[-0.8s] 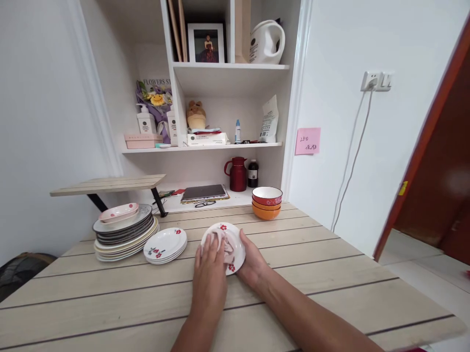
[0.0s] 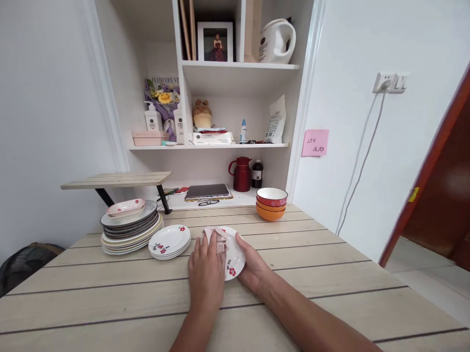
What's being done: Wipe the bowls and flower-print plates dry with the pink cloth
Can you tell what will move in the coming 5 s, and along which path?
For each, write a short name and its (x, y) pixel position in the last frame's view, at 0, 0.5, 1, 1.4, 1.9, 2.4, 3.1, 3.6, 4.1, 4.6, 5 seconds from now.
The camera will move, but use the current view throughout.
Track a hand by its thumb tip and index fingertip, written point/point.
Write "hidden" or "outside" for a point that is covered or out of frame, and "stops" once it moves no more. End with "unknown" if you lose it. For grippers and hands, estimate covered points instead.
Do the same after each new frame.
small white flower-print plate: (224, 253) (231, 248) (231, 253) (230, 242) (231, 244) (229, 241) (226, 248) (226, 241) (229, 240) (230, 232) (229, 241)
pink cloth: (216, 240) (211, 247) (206, 249) (212, 254) (216, 246) (214, 248) (207, 244) (207, 247) (219, 243) (214, 252) (214, 243)
left hand: (217, 252)/(215, 233) (210, 240)/(204, 233) (216, 241)/(213, 237) (222, 245)/(222, 247) (210, 252)/(215, 239) (220, 245)/(217, 240) (213, 239)/(209, 234) (212, 238)/(210, 231) (213, 251)/(214, 237) (223, 242)/(216, 233) (213, 249)/(211, 237)
right hand: (234, 233)/(221, 236) (233, 236)/(231, 229) (231, 238)/(228, 236) (237, 231)/(230, 232) (234, 241)/(229, 220) (232, 244)/(232, 220) (234, 237)/(240, 241) (238, 231)/(239, 228) (240, 236)/(230, 235) (245, 226)/(243, 223) (240, 240)/(232, 223)

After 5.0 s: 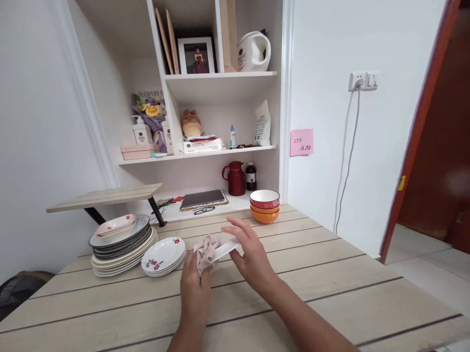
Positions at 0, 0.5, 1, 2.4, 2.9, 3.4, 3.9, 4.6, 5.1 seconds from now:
small white flower-print plate: (222, 250) (220, 246) (223, 249) (219, 251) (218, 246) (217, 250) (225, 250) (222, 246) (222, 240)
left hand: (206, 261)/(204, 248) (206, 250)/(202, 238) (208, 258)/(204, 247) (207, 253)/(204, 244) (205, 256)/(200, 246) (206, 251)/(201, 244) (208, 260)/(206, 249) (214, 254)/(215, 250) (210, 250)/(204, 243)
right hand: (233, 248)/(222, 232) (226, 247)/(228, 249) (226, 247)/(228, 226) (224, 251)/(226, 254) (226, 245)/(229, 227) (221, 251)/(226, 252) (224, 250)/(225, 232) (227, 248)/(228, 245) (228, 239)/(225, 235)

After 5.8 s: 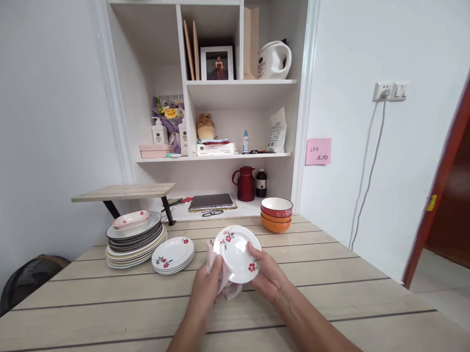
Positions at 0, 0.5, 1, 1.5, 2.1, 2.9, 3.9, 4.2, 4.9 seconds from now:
small white flower-print plate: (237, 253) (234, 265) (233, 267) (230, 272) (227, 272) (235, 261) (228, 267) (236, 262) (234, 263)
pink cloth: (222, 277) (216, 259) (227, 253) (234, 258) (226, 263) (238, 265) (239, 263) (236, 260) (228, 258)
left hand: (223, 254)/(225, 269) (214, 255)/(215, 253) (213, 257)/(207, 243) (241, 278)/(239, 258) (225, 263)/(227, 252) (230, 271)/(237, 251) (231, 270)/(245, 253) (225, 267)/(234, 254) (220, 266)/(226, 253)
right hand: (244, 241)/(234, 239) (240, 251)/(233, 248) (236, 250)/(228, 245) (235, 250)/(231, 246) (237, 244)/(228, 248) (250, 238)/(232, 243) (241, 242)/(227, 247) (248, 241)/(237, 242) (247, 241)/(235, 242)

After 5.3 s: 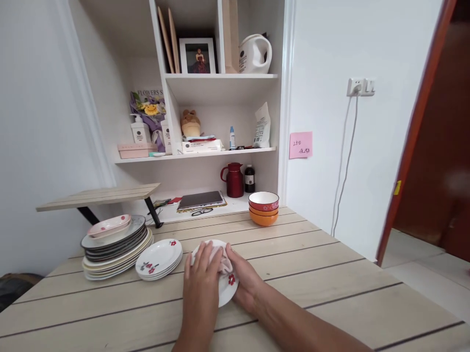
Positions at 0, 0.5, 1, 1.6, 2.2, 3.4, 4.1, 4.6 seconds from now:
small white flower-print plate: (215, 273) (223, 260) (215, 272) (225, 255) (216, 272) (225, 251) (217, 261) (226, 259)
pink cloth: (221, 261) (229, 267) (204, 255) (235, 263) (225, 259) (236, 262) (238, 274) (229, 271)
left hand: (212, 267)/(223, 250) (216, 273)/(228, 256) (196, 266)/(199, 252) (223, 275)/(242, 268) (218, 273)/(232, 256) (225, 280)/(242, 262) (230, 280)/(242, 264) (216, 277)/(229, 259)
right hand: (225, 244)/(212, 249) (236, 233)/(218, 242) (227, 243)/(214, 245) (240, 229)/(219, 244) (228, 240)/(214, 247) (240, 231)/(224, 239) (234, 236)/(214, 254) (239, 236)/(221, 244)

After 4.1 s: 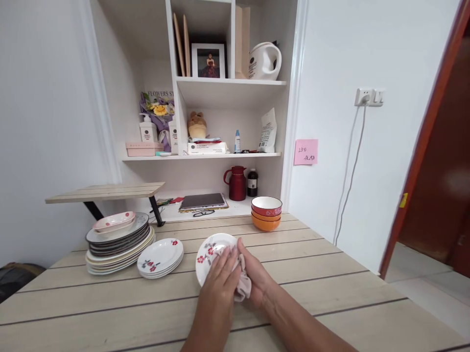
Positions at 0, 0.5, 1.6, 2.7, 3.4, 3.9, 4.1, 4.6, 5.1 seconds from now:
small white flower-print plate: (219, 262) (228, 261) (217, 285) (215, 267) (219, 271) (215, 268) (219, 268) (215, 265) (223, 271)
pink cloth: (239, 277) (230, 273) (220, 266) (208, 256) (213, 273) (215, 271) (216, 264) (219, 288) (230, 251)
left hand: (232, 282)/(244, 267) (217, 278)/(230, 261) (208, 267)/(217, 251) (210, 266)/(208, 246) (209, 258)/(216, 250) (204, 255)/(213, 247) (207, 253)/(216, 247) (199, 254)/(214, 250) (202, 254)/(220, 249)
right hand: (236, 238)/(216, 255) (241, 239)/(223, 245) (222, 250)/(215, 255) (224, 263)/(227, 225) (214, 276)/(207, 272) (225, 286)/(211, 261) (224, 277)/(205, 251) (224, 292)/(211, 280) (232, 254)/(228, 233)

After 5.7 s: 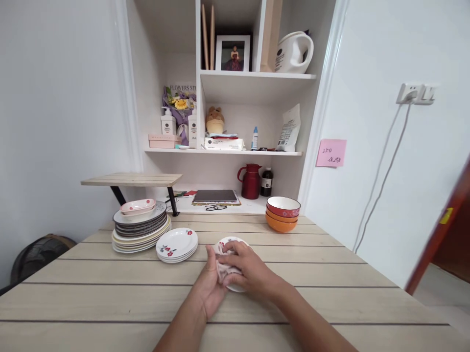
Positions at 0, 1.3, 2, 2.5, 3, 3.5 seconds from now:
pink cloth: (227, 268) (235, 283) (232, 271) (234, 251) (226, 265) (236, 240)
left hand: (214, 244)/(236, 245) (227, 248)/(234, 245) (223, 246)/(237, 246) stops
right hand: (223, 283)/(213, 264) (239, 290)/(226, 274) (233, 278)/(223, 262) (238, 262)/(228, 246) (227, 266)/(216, 253) (241, 244)/(236, 231)

